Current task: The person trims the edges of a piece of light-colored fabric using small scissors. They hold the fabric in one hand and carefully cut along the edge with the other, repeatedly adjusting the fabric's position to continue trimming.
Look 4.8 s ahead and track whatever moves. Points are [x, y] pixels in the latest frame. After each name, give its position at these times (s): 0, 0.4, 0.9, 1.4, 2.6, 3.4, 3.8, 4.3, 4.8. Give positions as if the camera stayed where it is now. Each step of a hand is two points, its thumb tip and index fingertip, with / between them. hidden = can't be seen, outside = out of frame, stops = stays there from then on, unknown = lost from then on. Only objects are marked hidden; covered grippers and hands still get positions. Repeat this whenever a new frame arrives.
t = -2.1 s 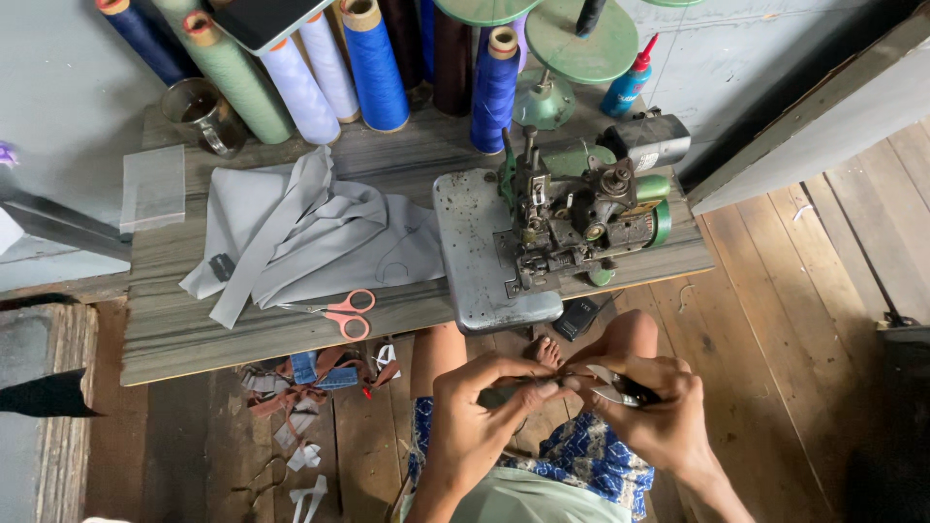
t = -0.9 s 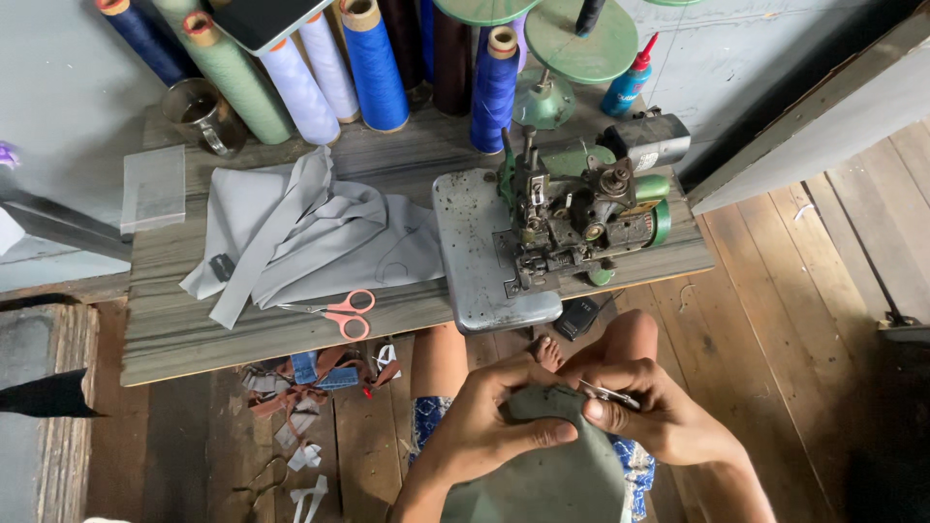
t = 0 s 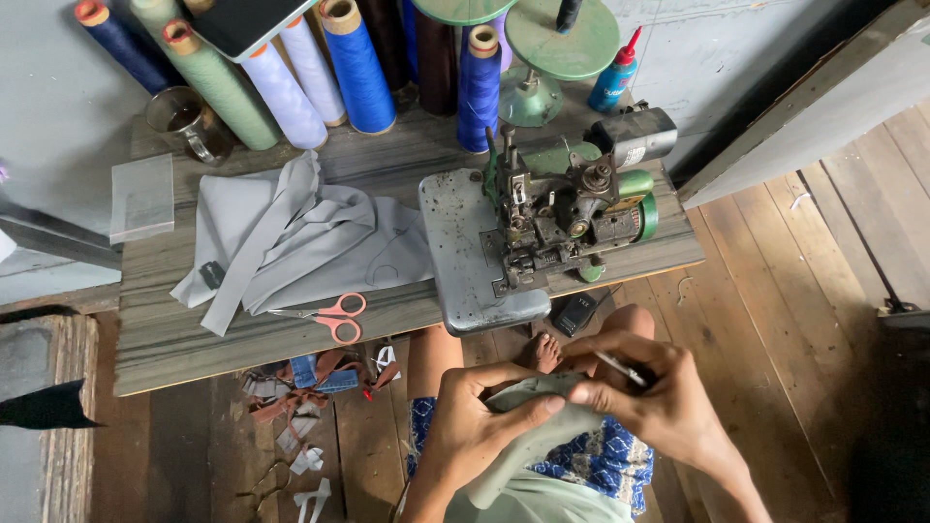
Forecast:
green camouflage fabric piece: [541, 421] [543, 417] [525, 390] [522, 422] stops
metal thread snips: [625, 370] [649, 355] [621, 369] [603, 380] [591, 389] [598, 392] [598, 392] [593, 388] [589, 386]
left hand: [564, 402]/[562, 381] [554, 396]/[555, 377] [549, 395]/[551, 360] [546, 390]/[554, 371] [549, 398]/[557, 389] [547, 393]/[555, 376] [547, 391]/[553, 373] [549, 392]/[556, 378] [548, 391]/[556, 382]
right hand: [574, 386]/[572, 353] [608, 341]/[592, 353] [582, 375]/[571, 365] [612, 398]/[621, 399] [573, 399]/[592, 383] [574, 399]/[587, 380] [572, 398]/[588, 380] [570, 401]/[574, 378] [565, 397]/[564, 376]

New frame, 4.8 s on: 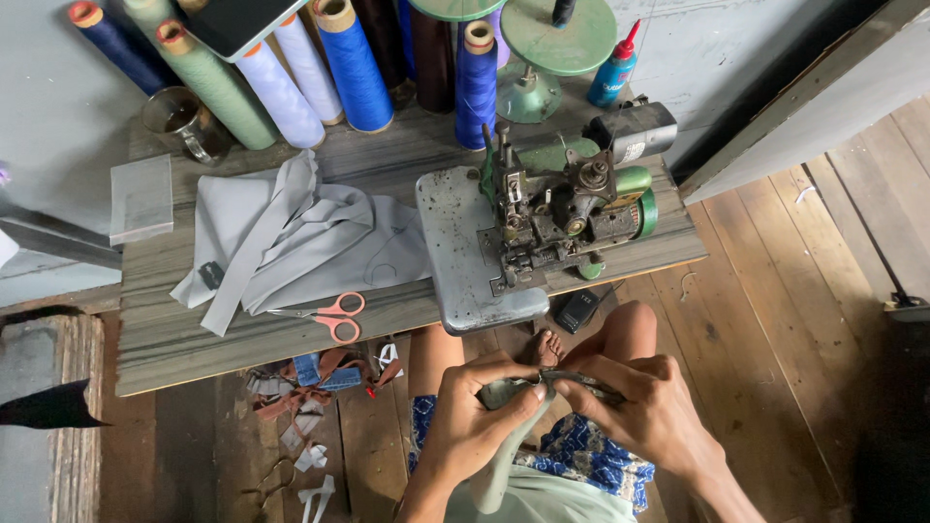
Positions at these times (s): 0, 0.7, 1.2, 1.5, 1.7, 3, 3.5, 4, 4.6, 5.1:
green camouflage fabric piece: [514, 427] [515, 428] [530, 434] [528, 429] [530, 431] [534, 424] [530, 424] [524, 414] [515, 392] [514, 389]
metal thread snips: [586, 384] [591, 382] [608, 351] [609, 362] [617, 367] [624, 381] [612, 357] [605, 357] [596, 367] [618, 336]
left hand: [544, 390]/[552, 380] [547, 387]/[556, 375] [562, 397]/[569, 380] [556, 387]/[561, 378] [556, 381]/[561, 368] [552, 373]/[559, 363] [557, 379]/[562, 367] [559, 386]/[561, 375] [553, 388]/[544, 377] [553, 391]/[540, 355]
right hand: [561, 395]/[560, 374] [569, 393]/[566, 374] [594, 363]/[624, 400] [572, 372]/[570, 372] [579, 360]/[592, 381] [589, 363]/[620, 408] [569, 366]/[565, 350] [556, 369]/[557, 370] [560, 371]/[555, 376] [586, 348]/[571, 339]

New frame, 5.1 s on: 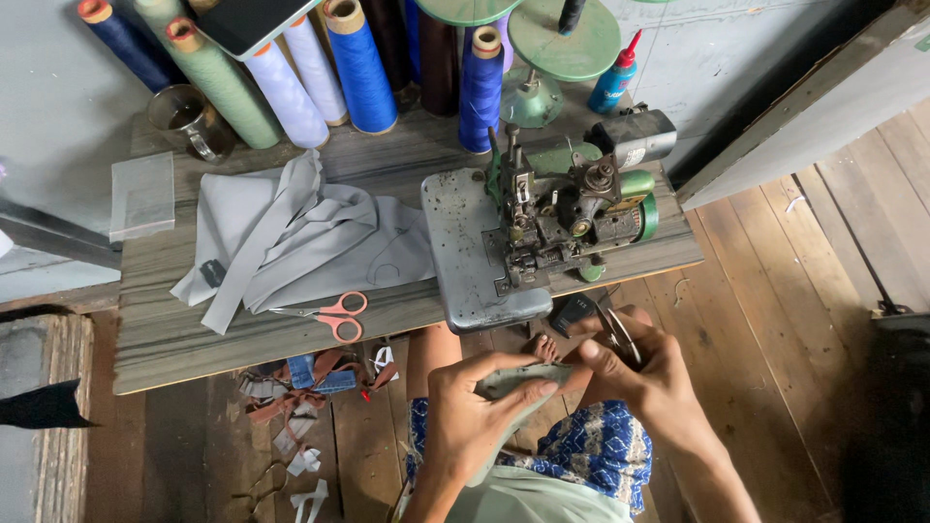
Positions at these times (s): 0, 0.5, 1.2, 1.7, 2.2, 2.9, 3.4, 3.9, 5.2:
green camouflage fabric piece: [517, 386] [508, 398] [511, 387] [520, 408] [505, 386] [510, 371] [540, 414] [530, 393] [529, 398]
metal thread snips: [619, 336] [613, 368] [604, 364] [625, 367] [599, 364] [602, 339] [632, 322] [615, 389] [608, 394]
left hand: [556, 388]/[544, 353] [544, 370]/[542, 361] [552, 371]/[548, 352] [537, 365]/[538, 349] [546, 368]/[547, 352] [559, 395]/[551, 358] [537, 375]/[539, 373] [529, 372]/[540, 359] [530, 379]/[539, 376]
right hand: [588, 347]/[573, 338] [554, 376]/[553, 363] [560, 362]/[560, 371] [583, 357]/[572, 358] [563, 356]/[572, 389] [560, 345]/[577, 388] [575, 347]/[575, 364] [553, 380]/[556, 360] [569, 372]/[567, 359]

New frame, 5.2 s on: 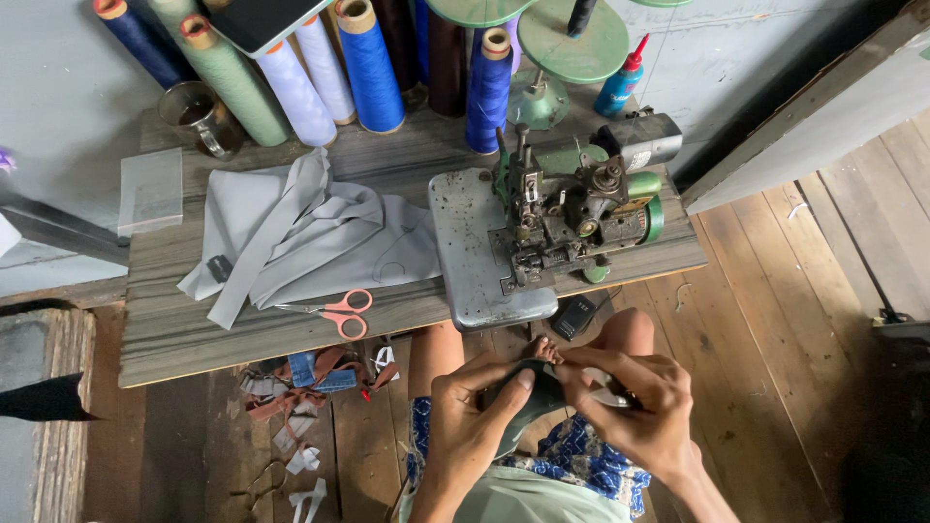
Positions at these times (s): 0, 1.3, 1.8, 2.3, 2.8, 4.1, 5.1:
metal thread snips: [610, 392] [603, 373] [623, 341] [604, 343] [614, 335] [602, 397] [634, 368]
left hand: [533, 376]/[542, 374] [525, 380]/[539, 368] [511, 370]/[502, 410] [525, 373]/[502, 416] [527, 370]/[536, 391] [542, 378]/[552, 360] [525, 375]/[538, 371]
right hand: [572, 370]/[570, 357] [568, 372]/[582, 326] [570, 352]/[568, 347] [544, 352]/[578, 390] [562, 348]/[557, 376] [561, 374]/[563, 355] [594, 354]/[589, 350]

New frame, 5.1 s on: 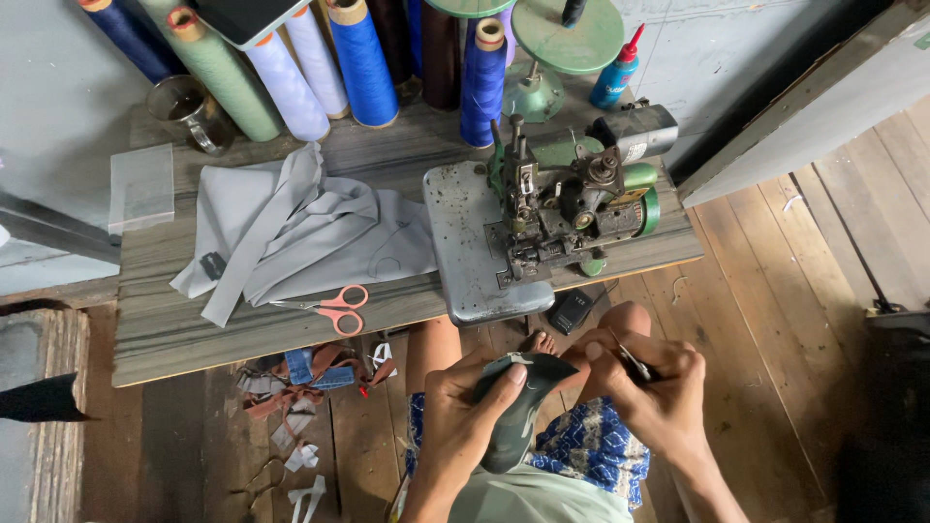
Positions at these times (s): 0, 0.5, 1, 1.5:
green camouflage fabric piece: [523, 401] [486, 401] [498, 440] [498, 425]
metal thread snips: [632, 362] [580, 366] [570, 354] [586, 359]
left hand: [522, 370]/[535, 366] [513, 388]/[518, 387] [495, 424]/[495, 418] [498, 403]/[504, 396]
right hand: [591, 348]/[586, 345] [537, 381]/[532, 384] [545, 380]/[565, 396] [534, 405]/[532, 402]

